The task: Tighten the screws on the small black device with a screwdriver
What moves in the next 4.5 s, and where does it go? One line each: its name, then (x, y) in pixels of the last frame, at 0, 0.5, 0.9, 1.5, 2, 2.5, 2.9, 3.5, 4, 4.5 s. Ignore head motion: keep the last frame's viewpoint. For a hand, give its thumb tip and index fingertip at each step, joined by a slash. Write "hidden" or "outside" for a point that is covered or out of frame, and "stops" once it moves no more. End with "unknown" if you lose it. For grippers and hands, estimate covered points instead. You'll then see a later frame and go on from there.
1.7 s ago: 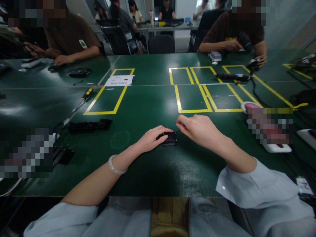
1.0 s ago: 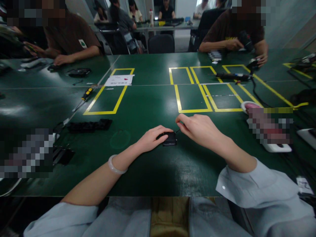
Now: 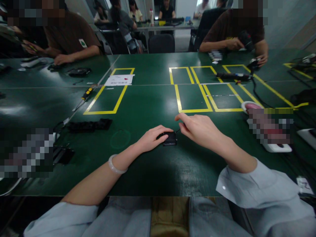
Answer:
right hand: (181, 124)/(177, 120) (177, 126)/(178, 123) (177, 126)/(178, 122) (178, 124)/(178, 122) (178, 123)/(180, 122) stops

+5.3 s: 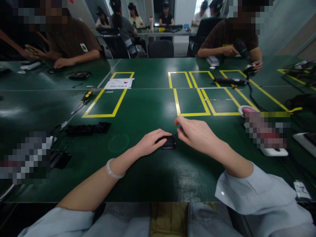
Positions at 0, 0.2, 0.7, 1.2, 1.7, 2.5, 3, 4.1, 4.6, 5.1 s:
left hand: (167, 140)/(172, 136) (166, 140)/(172, 136) (166, 140)/(172, 136) (166, 140)/(172, 136) (166, 140)/(171, 139) (170, 147)/(169, 138) stops

